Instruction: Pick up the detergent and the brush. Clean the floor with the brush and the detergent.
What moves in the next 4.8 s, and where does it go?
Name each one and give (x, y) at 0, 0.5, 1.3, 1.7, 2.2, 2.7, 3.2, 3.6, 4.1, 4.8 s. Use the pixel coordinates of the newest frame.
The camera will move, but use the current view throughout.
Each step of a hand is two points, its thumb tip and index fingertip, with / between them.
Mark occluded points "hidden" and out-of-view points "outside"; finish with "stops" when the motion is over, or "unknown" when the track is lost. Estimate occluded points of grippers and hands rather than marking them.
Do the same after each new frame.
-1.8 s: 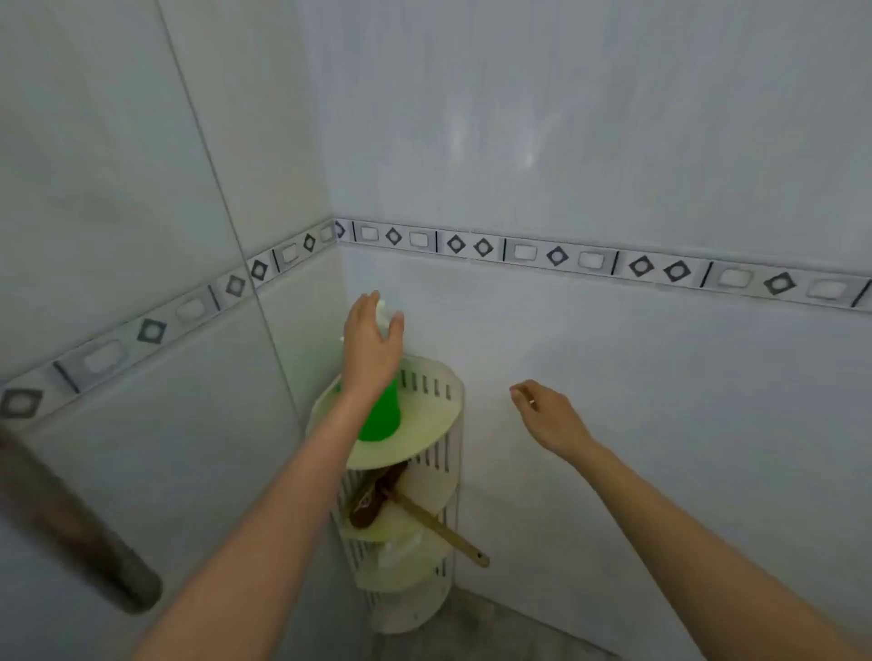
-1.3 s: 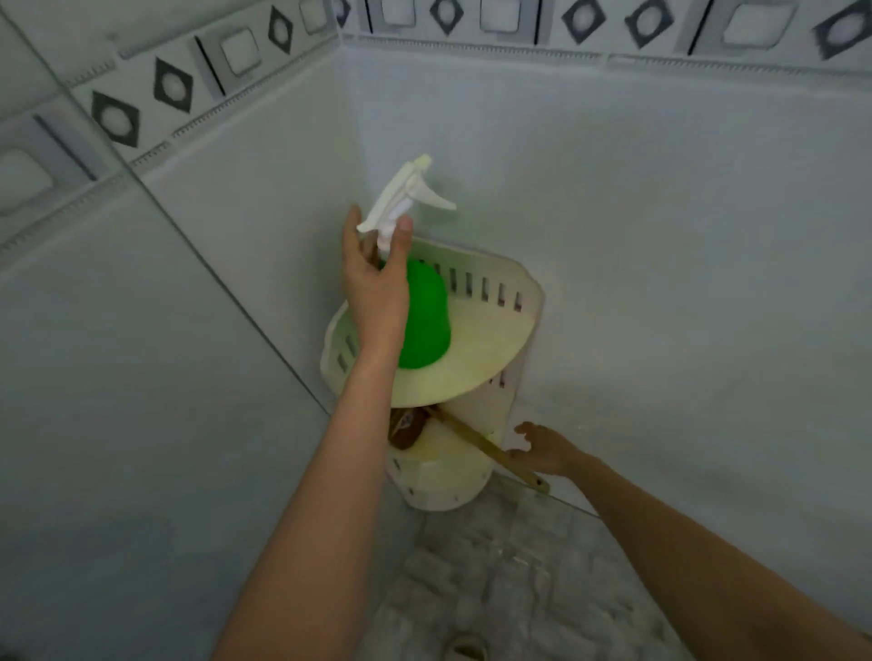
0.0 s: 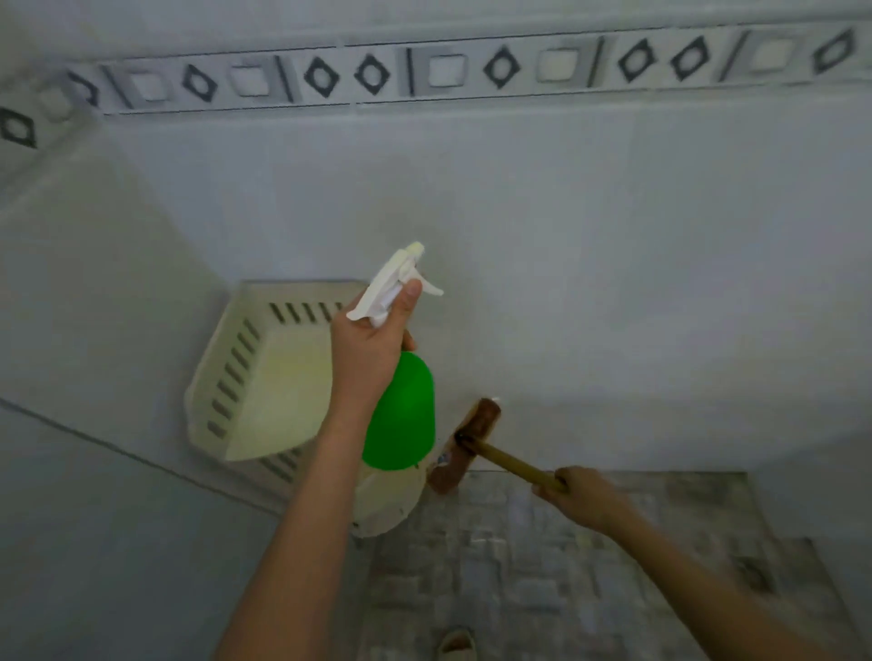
green spray bottle: (399, 388) (688, 523) (626, 573) (597, 579) (599, 603) (612, 626) (646, 645) (660, 653) (680, 641) outside
wooden-handled scrub brush: (484, 450) (834, 591) outside outside outside outside outside outside outside outside
left hand: (412, 286)/(415, 305) (810, 458)/(832, 448) (722, 607)/(708, 608) (685, 614)/(658, 607) (695, 645)/(667, 643) outside outside outside outside outside
right hand: (532, 485)/(558, 500) outside outside outside outside outside outside outside outside outside

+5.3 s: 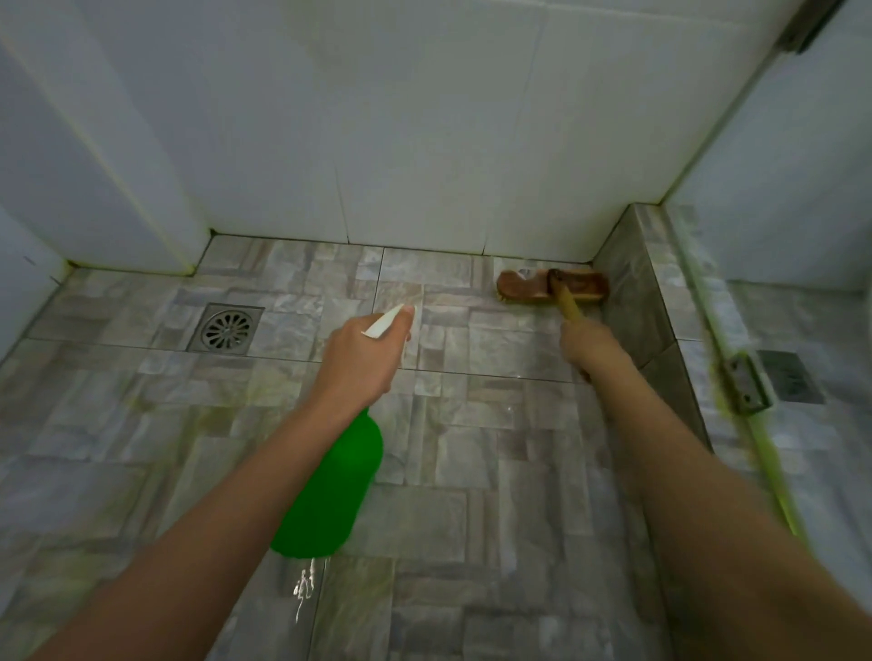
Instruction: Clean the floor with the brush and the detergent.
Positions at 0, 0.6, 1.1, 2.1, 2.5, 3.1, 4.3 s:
green spray bottle: (337, 466) (313, 487) (271, 482) (49, 553) (16, 578) outside outside
wooden-handled scrub brush: (561, 293) (548, 290) (485, 326) (324, 274) (264, 281) (218, 324) (29, 386)
left hand: (407, 301)/(411, 343) (369, 308)/(381, 347) (317, 303)/(333, 350) (104, 344)/(147, 377) (40, 371)/(96, 404) outside/(26, 404) outside
right hand: (571, 333)/(571, 344) (564, 328)/(556, 306) (500, 363)/(505, 372) (345, 302)/(346, 295) (289, 311)/(299, 312) (243, 356)/(256, 359) (85, 389)/(124, 396)

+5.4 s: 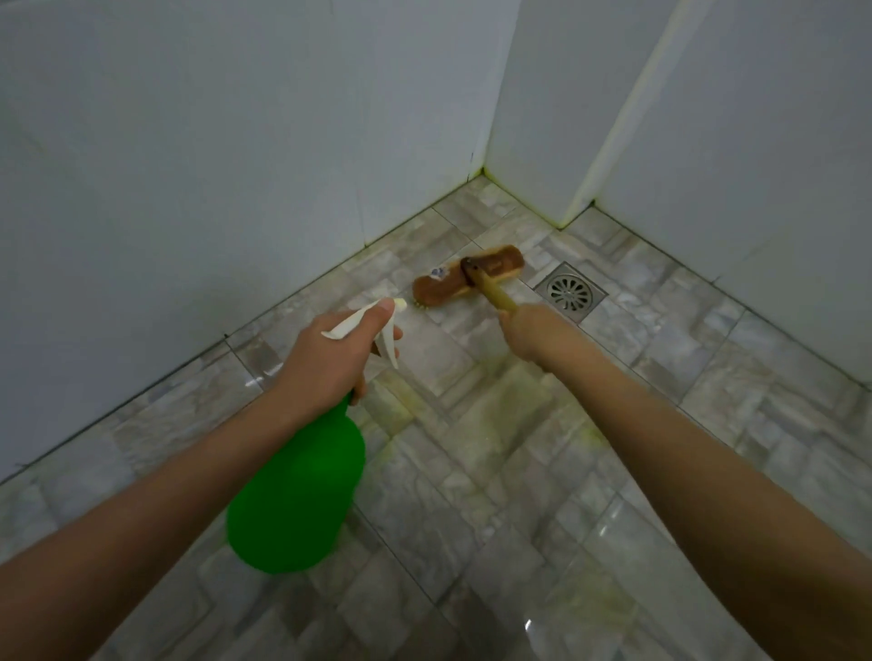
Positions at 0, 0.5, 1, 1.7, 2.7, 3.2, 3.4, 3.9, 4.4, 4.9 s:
green spray bottle: (307, 474) (345, 503) (387, 519) (402, 540) (412, 537) (377, 512) (365, 514) (358, 520) (403, 546) (543, 590)
wooden-handled scrub brush: (481, 279) (546, 343) (619, 432) (733, 419) (688, 530) (634, 480) (595, 337) (579, 309) (642, 383) (802, 527)
left hand: (382, 296)/(401, 337) (453, 341)/(460, 378) (510, 374)/(508, 399) (557, 434)/(546, 470) (552, 407)/(538, 440) (488, 365)/(496, 392) (476, 363)/(483, 397) (472, 370)/(477, 405) (536, 404)/(532, 424) (759, 497)/(699, 516)
right hand: (502, 311)/(511, 331) (574, 377)/(585, 400) (652, 494)/(671, 537) (756, 464)/(773, 507) (727, 609)/(742, 650) (674, 552)/(696, 602) (617, 375)/(628, 398) (597, 345)/(616, 378) (663, 437)/(680, 476) (821, 598)/(815, 645)

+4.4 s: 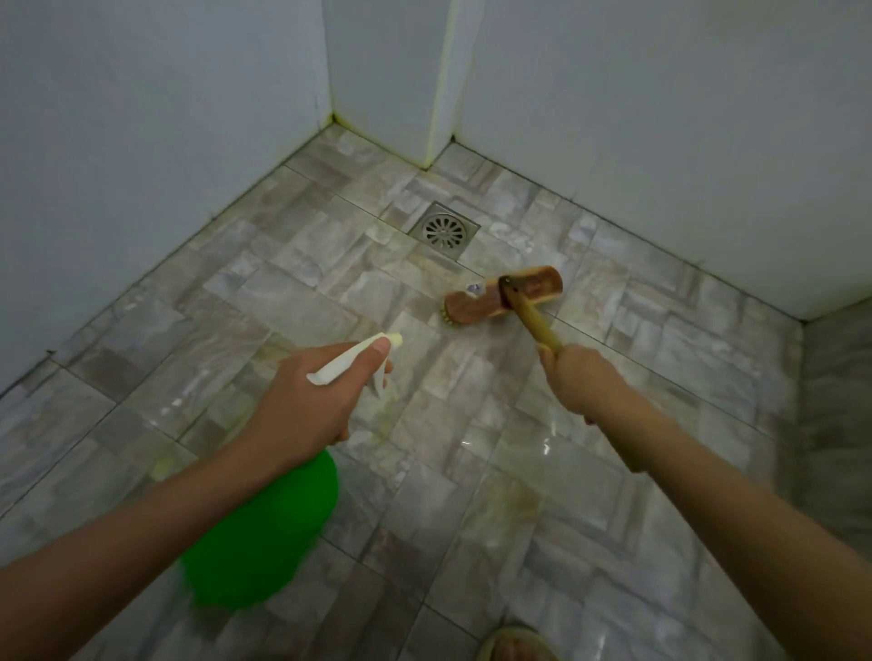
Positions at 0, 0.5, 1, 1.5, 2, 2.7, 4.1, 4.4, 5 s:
green spray bottle: (272, 511) (416, 505) (534, 524) (551, 505) (567, 476) (541, 443) (347, 419) (273, 462) outside
wooden-handled scrub brush: (515, 300) (657, 390) (732, 474) (770, 489) (782, 416) (795, 305) (465, 228) (399, 200) (226, 314)
left hand: (383, 332)/(399, 357) (591, 365)/(558, 400) (677, 381)/(660, 415) (672, 372)/(665, 406) (670, 336)/(671, 364) (616, 307)/(632, 333) (366, 253)/(397, 271) (299, 268)/(329, 297) (24, 355)/(87, 404)
right hand: (539, 345)/(560, 376) (676, 443)/(678, 481) (745, 542)/(735, 577) (779, 557)/(763, 599) (775, 464)/(764, 496) (799, 358)/(788, 355) (488, 272)/(490, 295) (424, 234)/(435, 258) (273, 345)/(303, 359)

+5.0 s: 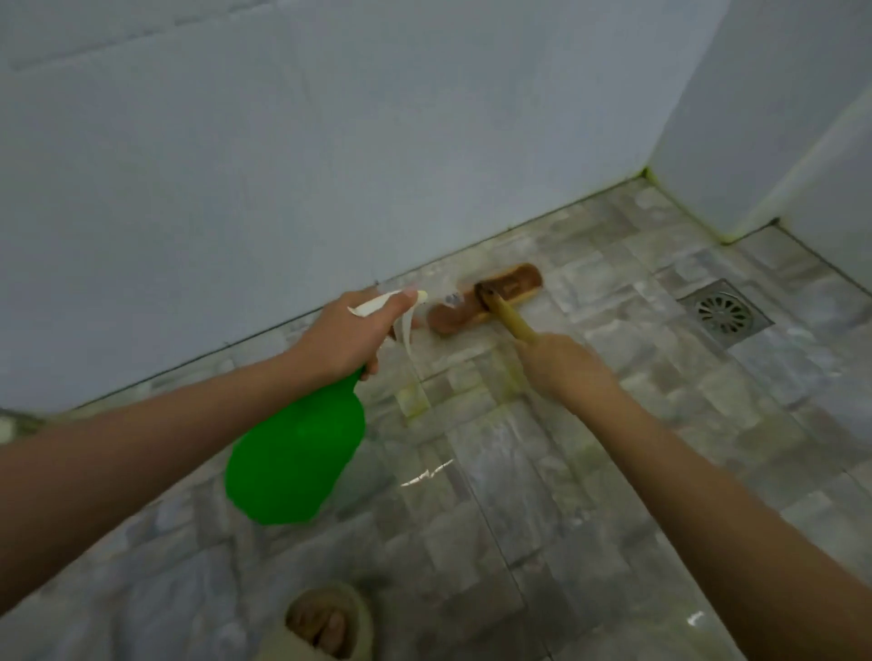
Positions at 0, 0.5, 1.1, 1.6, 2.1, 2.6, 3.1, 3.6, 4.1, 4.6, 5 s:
green spray bottle: (305, 439) (152, 536) (152, 598) (127, 614) (119, 626) outside outside outside outside outside (199, 648)
wooden-handled scrub brush: (496, 304) (469, 342) (411, 355) (393, 346) (331, 345) (238, 387) (175, 433) (224, 482) (344, 429) (477, 437) (542, 356)
left hand: (418, 280)/(409, 326) (307, 359)/(305, 412) (251, 405)/(277, 441) (222, 419)/(250, 458) (196, 423)/(228, 459) (43, 497)/(98, 531) outside/(17, 611) outside/(35, 607) (102, 518)/(155, 548) (209, 477)/(260, 508) (297, 458)/(333, 492)
right hand: (519, 343)/(532, 366) (504, 386)/(526, 421) (439, 384)/(470, 405) (421, 381)/(453, 403) (370, 378)/(399, 398) (283, 411)/(316, 420) (223, 445)/(269, 437) (287, 499)/(324, 492) (398, 470)/(430, 487) (524, 506)/(564, 539) (566, 400)/(595, 445)

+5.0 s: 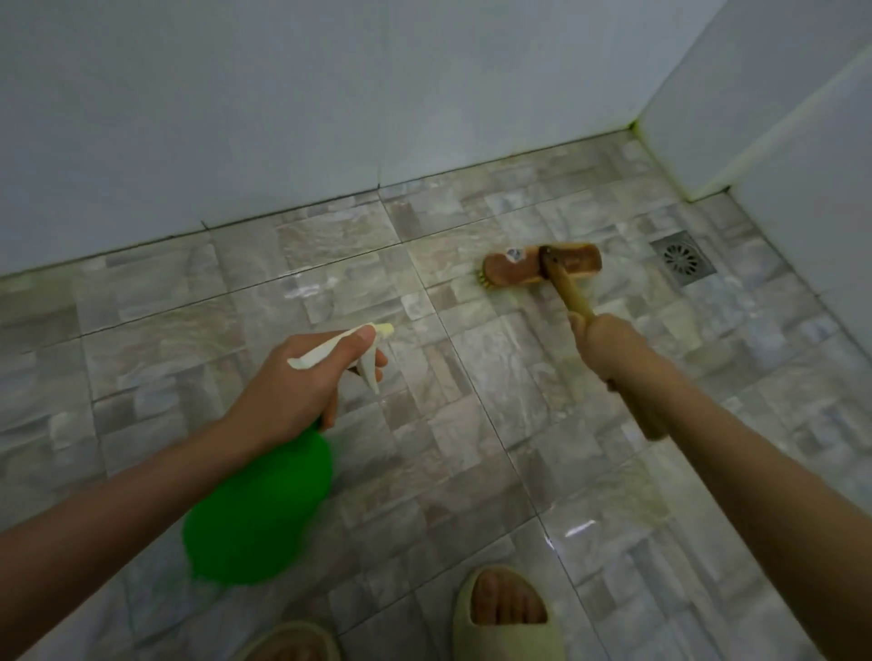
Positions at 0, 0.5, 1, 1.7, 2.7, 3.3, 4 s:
green spray bottle: (267, 491) (307, 482) (367, 488) (446, 510) (434, 412) (520, 369) (518, 271)
wooden-handled scrub brush: (555, 270) (550, 315) (628, 381) (721, 633) (678, 397) (692, 320) (683, 309)
left hand: (366, 318)/(386, 361) (431, 329)/(437, 373) (519, 367)/(512, 405) (613, 429)/(576, 474) (607, 340)/(578, 380) (684, 277)/(630, 326) (692, 214)/(636, 266)
right hand: (571, 311)/(592, 350) (576, 361)/(597, 401) (643, 441)/(656, 489) outside (681, 451)/(688, 494) (692, 365)/(680, 394) (680, 352)/(675, 387)

